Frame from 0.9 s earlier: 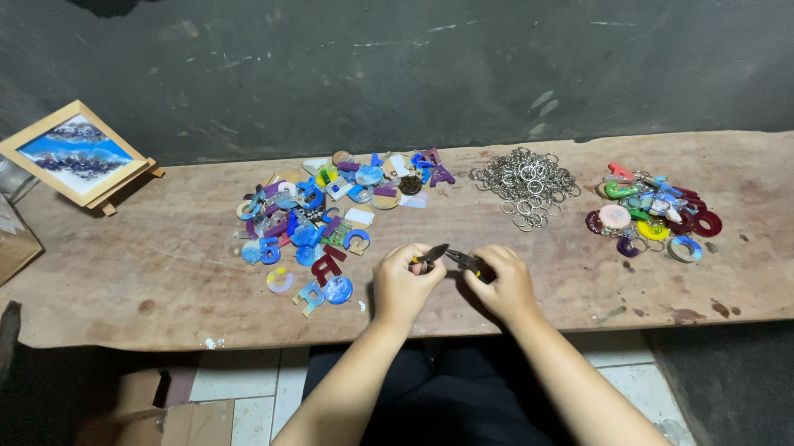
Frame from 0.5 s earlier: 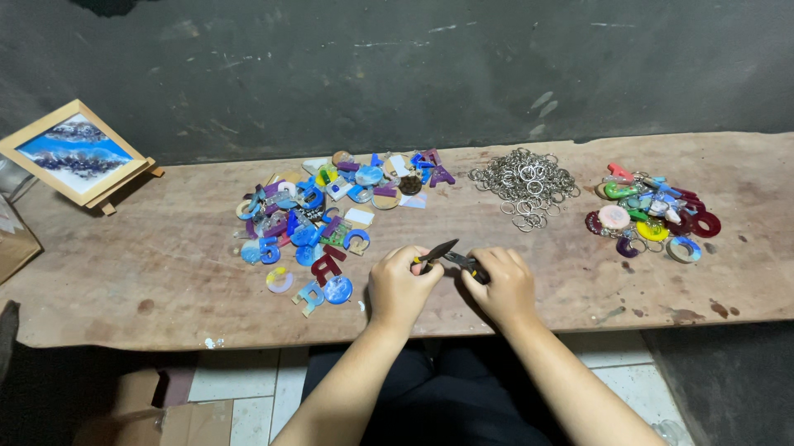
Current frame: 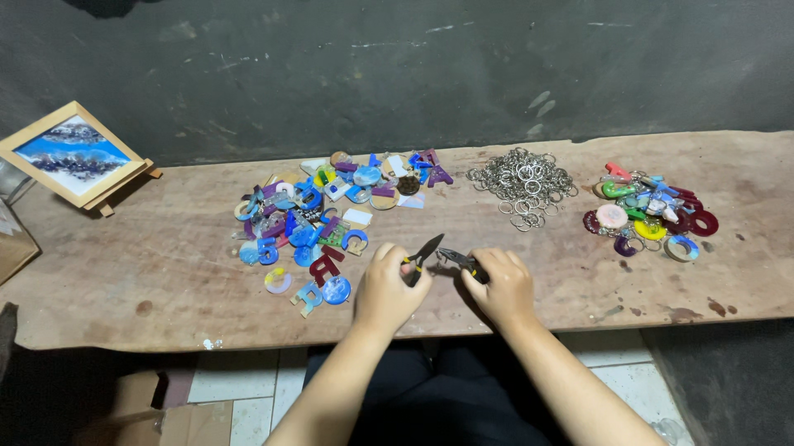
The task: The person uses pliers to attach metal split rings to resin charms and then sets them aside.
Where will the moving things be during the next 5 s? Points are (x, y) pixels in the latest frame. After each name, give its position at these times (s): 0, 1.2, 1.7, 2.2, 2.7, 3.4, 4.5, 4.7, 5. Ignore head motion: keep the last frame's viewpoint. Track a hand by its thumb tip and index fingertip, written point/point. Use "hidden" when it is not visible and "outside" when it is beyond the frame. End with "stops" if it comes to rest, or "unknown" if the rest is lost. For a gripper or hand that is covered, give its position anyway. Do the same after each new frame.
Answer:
black pliers with yellow-trimmed handles: (421, 258) (412, 283) (410, 281) (411, 281) (401, 267) (412, 267) stops
black pliers with yellow-trimmed handles: (464, 263) (461, 268) (461, 268) (463, 269) (469, 261) (465, 277) (462, 278) (465, 278) (469, 280)
metal split ring with chain: (443, 264) (431, 270) (423, 276) (422, 281) (427, 275) (433, 266) (437, 267) stops
left hand: (423, 272)/(406, 273) (414, 321)/(388, 306) (412, 318)/(390, 306) (407, 316)/(391, 308) (407, 292)/(386, 290) (407, 282)/(390, 278) stops
right hand: (463, 270)/(470, 257) (459, 275)/(464, 262) (459, 275)/(464, 262) (460, 275)/(465, 262) (461, 272)/(464, 264) (462, 289)/(456, 301) (466, 283)/(458, 302) (467, 283)/(460, 303) (469, 285)/(466, 307)

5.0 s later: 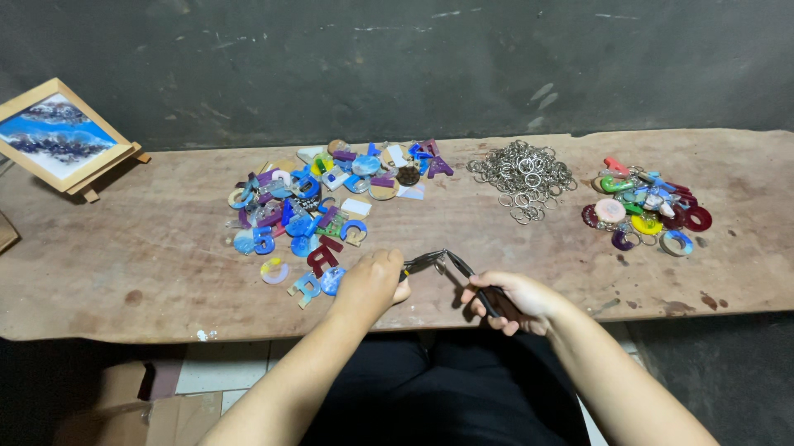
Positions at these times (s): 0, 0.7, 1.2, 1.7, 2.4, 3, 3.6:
black pliers with yellow-trimmed handles: (416, 264) (416, 263) (416, 263) (408, 258) stops
black pliers with yellow-trimmed handles: (469, 273) (472, 274) (472, 273) (470, 256) (458, 253) (457, 253) (463, 250)
metal split ring with chain: (439, 263) (442, 262) (442, 260) (432, 249) stops
right hand: (470, 278)/(466, 299) (470, 281)/(469, 294) (472, 281)/(470, 296) (472, 271)/(472, 252) (458, 264)/(466, 240) stops

